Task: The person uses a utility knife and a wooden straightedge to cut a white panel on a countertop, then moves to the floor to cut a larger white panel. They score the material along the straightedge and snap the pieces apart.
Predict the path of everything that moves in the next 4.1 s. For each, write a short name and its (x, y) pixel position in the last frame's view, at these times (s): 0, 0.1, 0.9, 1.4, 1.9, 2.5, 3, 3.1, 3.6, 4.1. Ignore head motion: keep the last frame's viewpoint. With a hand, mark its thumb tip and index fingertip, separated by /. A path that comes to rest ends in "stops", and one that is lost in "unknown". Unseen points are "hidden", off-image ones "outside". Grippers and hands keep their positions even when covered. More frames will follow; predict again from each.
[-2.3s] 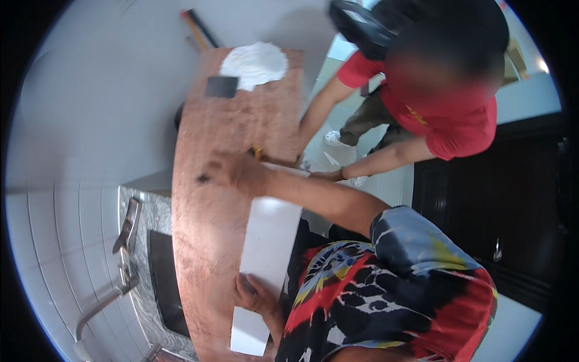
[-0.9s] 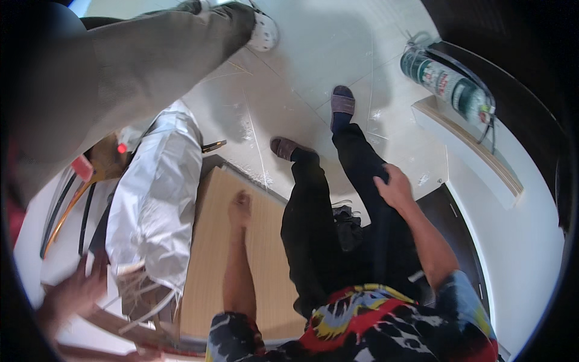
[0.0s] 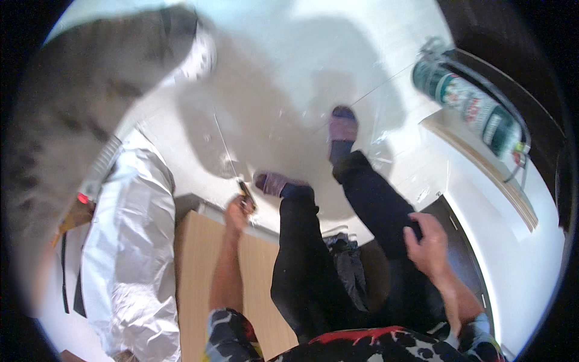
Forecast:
black and yellow utility knife: (246, 195) (281, 215) (550, 195) hidden hidden hidden hidden hidden hidden hidden
left hand: (251, 201)/(248, 201) (284, 214)/(277, 212) unknown
right hand: (407, 232)/(413, 218) (401, 231)/(406, 218) (541, 202)/(535, 184) unknown

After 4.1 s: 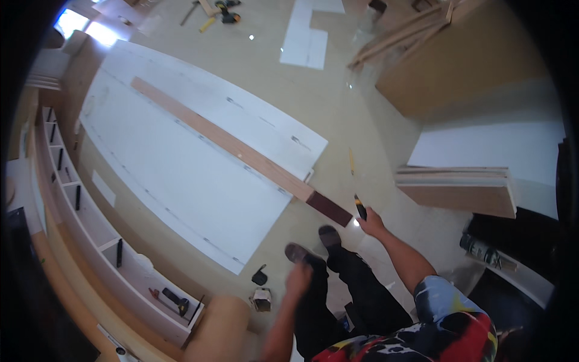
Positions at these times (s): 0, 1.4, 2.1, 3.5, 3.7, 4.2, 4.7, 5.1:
black and yellow utility knife: (361, 209) (351, 128) (355, 124) (226, 76) stops
long wooden straightedge: (240, 150) (227, 153) (214, 146) (185, 130) (186, 129) (181, 131) (185, 129) (185, 128)
left hand: (310, 269)/(303, 266) (240, 154)/(229, 154) (245, 159)/(234, 158) (179, 110)/(162, 116) (177, 107)/(165, 116) (173, 110)/(159, 121) (175, 108)/(163, 116) (176, 108)/(165, 117)
right hand: (357, 219)/(365, 214) (353, 140)/(361, 133) (354, 133)/(361, 130) (236, 87)/(238, 78) stops

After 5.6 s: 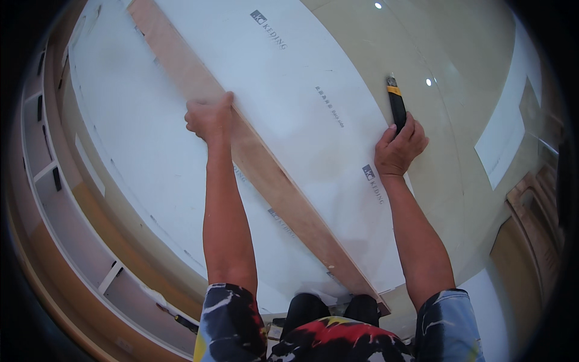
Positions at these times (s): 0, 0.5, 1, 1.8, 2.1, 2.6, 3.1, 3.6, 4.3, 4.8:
long wooden straightedge: (242, 145) (245, 147) (247, 143) (270, 177) (272, 185) (261, 167) (233, 124) (227, 119) stops
left hand: (230, 96)/(203, 104) (230, 94)/(209, 104) (234, 94)/(225, 106) (232, 97)/(219, 101) (224, 108)/(214, 110) (229, 114)/(213, 104) (236, 118)/(219, 108) (240, 120)/(222, 109) (244, 118)/(226, 106) (236, 121)/(218, 110)
right hand: (391, 127)/(408, 114) (391, 127)/(408, 113) (394, 125)/(410, 112) (394, 119)/(413, 106) (391, 120)/(409, 108) (390, 121)/(409, 109) (241, 85)/(226, 67) (230, 80)/(224, 69) (225, 60)/(219, 56) (396, 105)/(410, 97)

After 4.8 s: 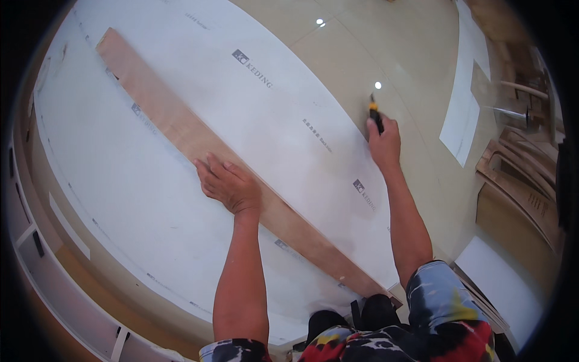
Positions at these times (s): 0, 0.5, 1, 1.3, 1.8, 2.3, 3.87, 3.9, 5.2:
black and yellow utility knife: (376, 118) (219, 114) (202, 113) (220, 131) (238, 153) (234, 153) (225, 145) (232, 150) (201, 119)
right hand: (369, 122)/(379, 112) (216, 121)/(228, 123) (205, 120)/(216, 118) (216, 125)/(210, 122) (244, 155)/(231, 154) (243, 160)/(237, 158) (238, 157)/(241, 148) (245, 163)/(247, 155) (212, 132)/(219, 126)

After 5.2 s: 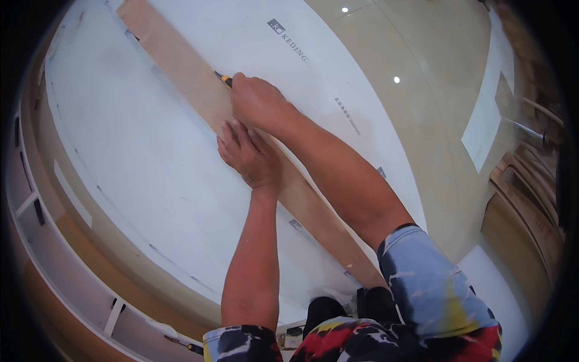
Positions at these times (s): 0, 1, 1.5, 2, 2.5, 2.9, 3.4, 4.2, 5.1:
black and yellow utility knife: (229, 82) (252, 93) (231, 82) (237, 88) (315, 160) (237, 83) (229, 80) (310, 175) (336, 210)
left hand: (253, 132)/(237, 120) (253, 129)/(236, 118) (255, 129)/(238, 120) (253, 129)/(237, 118) (249, 131)/(233, 118) (251, 130)/(235, 118) (252, 132)/(237, 120) (243, 120)/(227, 108) (321, 217)/(304, 206)
right hand: (237, 99)/(244, 93) (254, 108)/(266, 105) (236, 92)/(247, 93) (247, 111)/(253, 102) (311, 170)/(322, 169) (239, 96)/(250, 96) (238, 102)/(243, 92) (319, 187)/(323, 185) (341, 222)/(342, 215)

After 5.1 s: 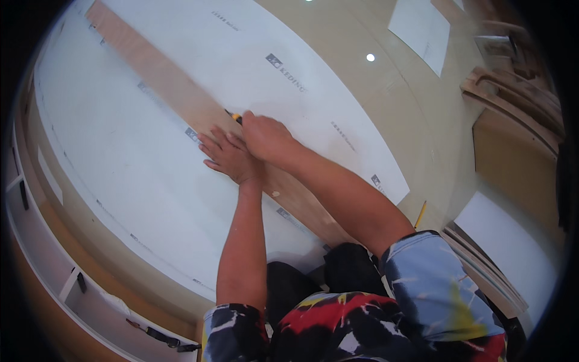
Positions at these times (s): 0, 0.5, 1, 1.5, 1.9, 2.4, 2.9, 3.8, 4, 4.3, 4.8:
black and yellow utility knife: (239, 119) (326, 206) (361, 244) (367, 252) (352, 195) (182, 64) (176, 63) (335, 215) (354, 236) (362, 247) (372, 234)
left hand: (229, 135)/(212, 128) (223, 132)/(205, 124) (217, 129)/(200, 121) (218, 130)/(198, 122) (231, 136)/(211, 133) (246, 151)/(225, 148) (248, 151)/(226, 147) (237, 143)/(218, 139) (235, 141)/(214, 136) (233, 145)/(213, 140) (239, 145)/(219, 140)
right hand: (248, 132)/(252, 128) (328, 216)/(336, 213) (361, 250)/(367, 247) (368, 259)/(373, 256) (350, 205)/(359, 203) (187, 75)/(194, 74) (187, 74)/(188, 71) (337, 223)/(344, 220) (356, 243)/(362, 239) (363, 252)/(368, 248) (373, 240)/(378, 237)

